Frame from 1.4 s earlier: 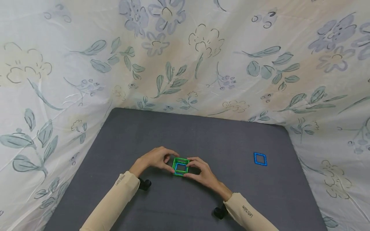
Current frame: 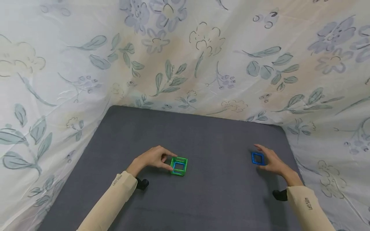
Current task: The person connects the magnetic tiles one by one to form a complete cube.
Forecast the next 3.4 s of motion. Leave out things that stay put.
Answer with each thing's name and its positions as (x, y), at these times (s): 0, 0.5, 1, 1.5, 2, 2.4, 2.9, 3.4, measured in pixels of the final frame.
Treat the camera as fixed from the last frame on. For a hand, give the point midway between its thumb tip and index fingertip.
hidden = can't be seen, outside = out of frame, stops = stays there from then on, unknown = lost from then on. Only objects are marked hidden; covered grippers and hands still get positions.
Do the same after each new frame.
blue square magnetic tile: (258, 158) (259, 161) (257, 164) (235, 160) (206, 155) (186, 159) (178, 161) (179, 161)
right hand: (258, 157) (258, 161) (255, 163) (234, 157) (205, 151) (184, 155) (176, 157) (176, 157)

